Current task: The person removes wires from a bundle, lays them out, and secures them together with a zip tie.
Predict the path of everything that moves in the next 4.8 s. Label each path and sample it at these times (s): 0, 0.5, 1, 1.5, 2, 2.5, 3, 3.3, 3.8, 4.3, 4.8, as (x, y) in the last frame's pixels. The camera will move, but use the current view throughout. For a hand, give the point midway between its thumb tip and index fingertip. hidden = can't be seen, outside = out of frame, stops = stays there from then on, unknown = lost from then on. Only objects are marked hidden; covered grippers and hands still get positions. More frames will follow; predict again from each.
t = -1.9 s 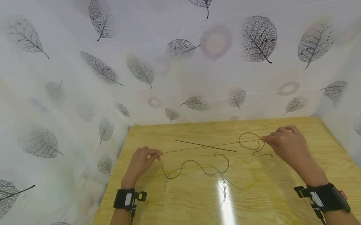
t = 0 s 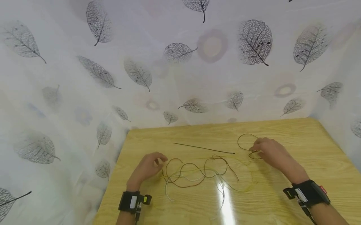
dark brown wire: (246, 141) (244, 140) (248, 150) (250, 162) (254, 169) (216, 150) (199, 161) (201, 168) (200, 171) (197, 173) (197, 173)
left hand: (165, 164) (204, 162) (227, 159) (233, 151) (225, 152) (181, 155) (152, 167) (154, 171) (155, 174) (160, 175) (161, 173)
right hand: (255, 154) (251, 155) (247, 153) (238, 148) (242, 146) (252, 147) (247, 156) (250, 166) (249, 171) (241, 172) (233, 155)

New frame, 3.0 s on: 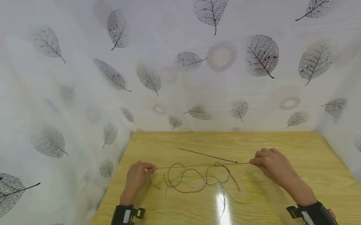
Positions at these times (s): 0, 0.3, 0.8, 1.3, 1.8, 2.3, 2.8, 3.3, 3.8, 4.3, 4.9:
dark brown wire: (203, 165) (204, 172) (203, 175) (200, 179) stops
black zip tie: (207, 155) (207, 155) (207, 155) (207, 155) (207, 155) (205, 155) (207, 154) (204, 163) (210, 151) (196, 147) (190, 158)
left hand: (156, 169) (157, 174) (158, 176) (163, 178) (164, 175) (169, 170) (177, 169) (175, 170) (176, 170) (189, 167) (195, 166)
right hand: (250, 164) (253, 175) (252, 179) (244, 180) (237, 163) (237, 163) (240, 163) (240, 163) (238, 164) (219, 174) (198, 185)

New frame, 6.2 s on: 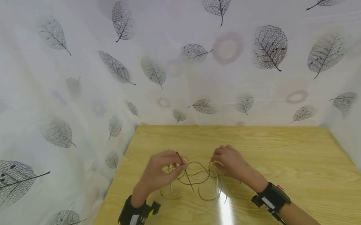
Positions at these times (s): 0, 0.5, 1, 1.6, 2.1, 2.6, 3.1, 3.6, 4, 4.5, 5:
black zip tie: (185, 170) (189, 173) (188, 177) (193, 182) (202, 182) (208, 175) (209, 172) (209, 172) (209, 171) (207, 162) (207, 160)
left hand: (185, 168) (188, 171) (189, 178) (192, 184) (197, 185) (203, 182) (205, 178) (207, 177) (208, 173) (208, 165) (207, 168)
right hand: (213, 164) (215, 163) (218, 159) (219, 159) (218, 156) (217, 154) (215, 156) (214, 156) (210, 153) (207, 150) (207, 148)

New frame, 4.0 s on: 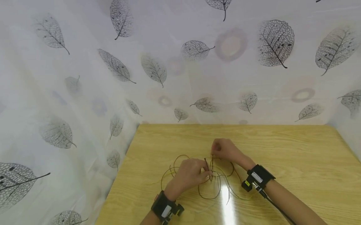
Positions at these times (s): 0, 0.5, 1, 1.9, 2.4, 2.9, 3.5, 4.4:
black zip tie: (211, 171) (209, 163) (209, 160) (209, 160) (209, 161) stops
left hand: (210, 174) (210, 166) (209, 168) (210, 171) (212, 163) (211, 162) (210, 151) (212, 153)

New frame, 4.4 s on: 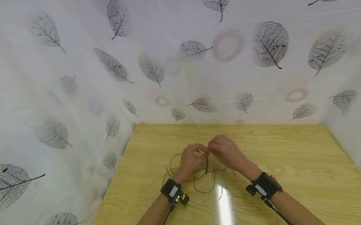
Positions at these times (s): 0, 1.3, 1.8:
red wire: (206, 169) (210, 160) (210, 161)
black zip tie: (207, 162) (215, 144) (216, 143)
left hand: (209, 153) (209, 161) (209, 162)
right hand: (208, 150) (223, 128) (225, 126)

